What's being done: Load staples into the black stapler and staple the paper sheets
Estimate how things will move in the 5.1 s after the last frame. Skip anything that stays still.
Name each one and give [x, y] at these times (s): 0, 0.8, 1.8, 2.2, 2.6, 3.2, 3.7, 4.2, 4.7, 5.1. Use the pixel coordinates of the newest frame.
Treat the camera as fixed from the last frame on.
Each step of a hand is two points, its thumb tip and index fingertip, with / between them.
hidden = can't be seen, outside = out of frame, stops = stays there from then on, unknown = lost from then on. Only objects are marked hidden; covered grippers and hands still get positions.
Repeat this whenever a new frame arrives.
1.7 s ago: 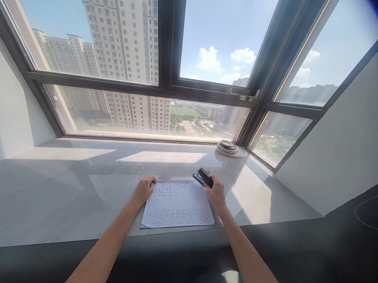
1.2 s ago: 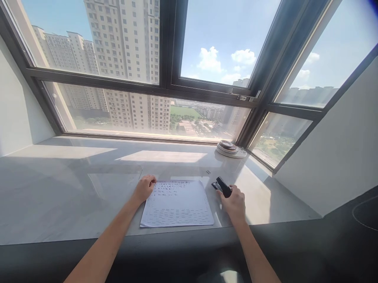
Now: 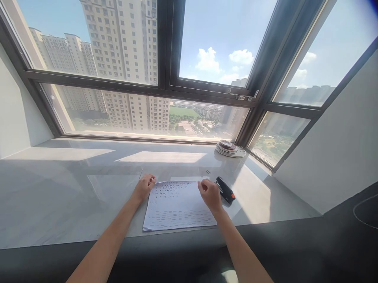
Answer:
black stapler with orange end: [225, 190] [225, 190] [225, 190] [224, 186] [220, 182] [221, 190] [221, 194] stops
handwritten paper sheets: [179, 205] [177, 204] [175, 201] [192, 202] [192, 202] [224, 203] stops
left hand: [156, 178]/[156, 181] [152, 177]/[155, 181] [150, 185]/[152, 182] [148, 185]/[151, 184] [148, 186]/[151, 185] [148, 186]/[151, 185] [148, 186]/[150, 186] [149, 186]/[151, 186] [129, 183]/[129, 186] [131, 182]/[130, 188]
right hand: [199, 182]/[202, 191] [179, 199]/[178, 192] [179, 197]/[178, 189] [222, 184]/[229, 182] [215, 182]/[218, 186] [219, 191]/[222, 195] [236, 193]/[244, 202] [243, 188]/[248, 197] [248, 192]/[248, 198] [248, 192]/[248, 198]

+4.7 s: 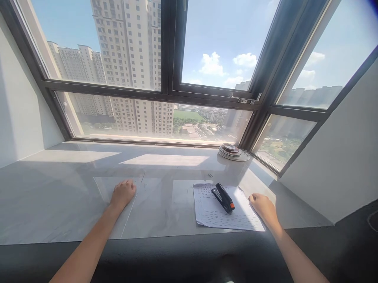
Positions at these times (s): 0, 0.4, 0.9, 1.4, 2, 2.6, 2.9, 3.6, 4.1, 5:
black stapler with orange end: [223, 198] [223, 198] [223, 198] [223, 198] [219, 197] [179, 188] [145, 187] [147, 189] [175, 193] [164, 190]
handwritten paper sheets: [226, 208] [226, 208] [226, 208] [226, 208] [215, 208] [176, 197] [140, 197] [142, 199] [172, 202] [161, 202]
left hand: [132, 185]/[132, 189] [134, 185]/[133, 190] [134, 185]/[133, 190] [134, 185]/[133, 190] [133, 185]/[132, 189] [117, 189]/[116, 193] [107, 191]/[107, 196] stops
right hand: [251, 198]/[252, 204] [252, 198]/[252, 205] [252, 198]/[252, 204] [252, 198]/[253, 205] [216, 183]/[212, 176] [180, 178]/[183, 172] [149, 177]/[155, 170] [155, 180]/[161, 173] [181, 184]/[186, 177] [163, 197]/[163, 194]

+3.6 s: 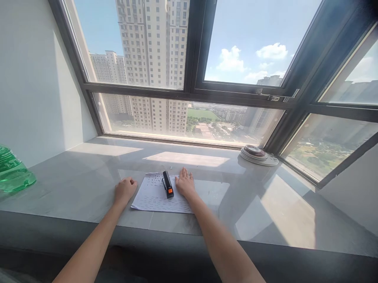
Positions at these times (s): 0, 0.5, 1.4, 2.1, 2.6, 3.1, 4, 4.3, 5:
black stapler with orange end: [168, 184] [195, 191] [185, 187] [168, 185] [169, 188] stops
handwritten paper sheets: [164, 193] [192, 200] [183, 198] [167, 197] stops
left hand: [134, 182]/[134, 186] [135, 181]/[135, 185] [135, 181]/[135, 185] [135, 181]/[135, 186] [136, 182]/[135, 185] [136, 181]/[135, 186] [136, 181]/[137, 185] [136, 181]/[137, 185] [133, 175]/[136, 170]
right hand: [176, 176]/[181, 170] [202, 183]/[206, 176] [185, 194]/[185, 190] [167, 195]/[169, 190] [226, 183]/[226, 189] [238, 187]/[238, 192] stops

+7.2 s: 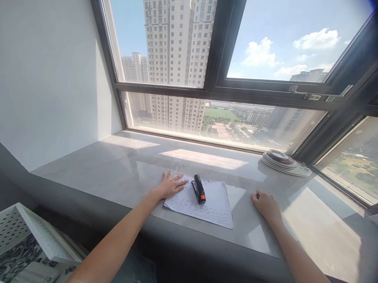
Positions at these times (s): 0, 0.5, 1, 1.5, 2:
left hand: [184, 188]/[189, 180] [181, 184]/[183, 177] [181, 184]/[183, 175] [180, 183]/[182, 172] [180, 183]/[182, 177]

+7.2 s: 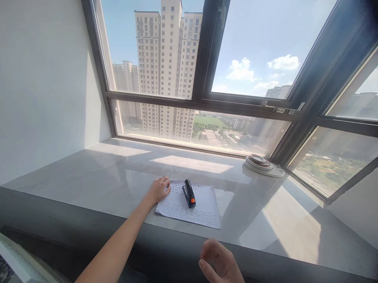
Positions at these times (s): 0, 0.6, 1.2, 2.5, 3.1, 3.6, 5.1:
black stapler with orange end: [189, 193] [191, 193] [193, 194] [194, 195] [195, 194] [192, 192] [199, 195]
left hand: [170, 187]/[169, 188] [170, 187]/[170, 187] [174, 186]/[177, 183] [175, 177]/[182, 181] [172, 177]/[178, 176] [177, 180]/[185, 183] [188, 192]/[187, 198]
right hand: [203, 243]/[204, 248] [194, 199]/[196, 200] [202, 195]/[199, 188] [205, 192]/[202, 190] [201, 198]/[199, 193] [203, 200]/[196, 196] [202, 199]/[205, 198]

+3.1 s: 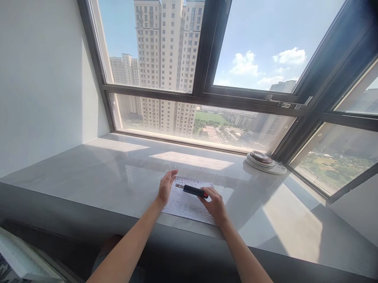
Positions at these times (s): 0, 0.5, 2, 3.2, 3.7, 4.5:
small strip of staples: hidden hidden [186, 188] [186, 200] [225, 172] [224, 176]
left hand: [171, 174]/[177, 172] [176, 176]/[183, 180] [186, 189]/[185, 195] [187, 199]/[186, 204] [181, 185]/[177, 194] [168, 175]/[168, 184]
right hand: [200, 195]/[198, 190] [201, 197]/[195, 193] [201, 196]/[204, 195] [188, 206]/[184, 206] [225, 173]/[225, 176] [224, 183]/[226, 180]

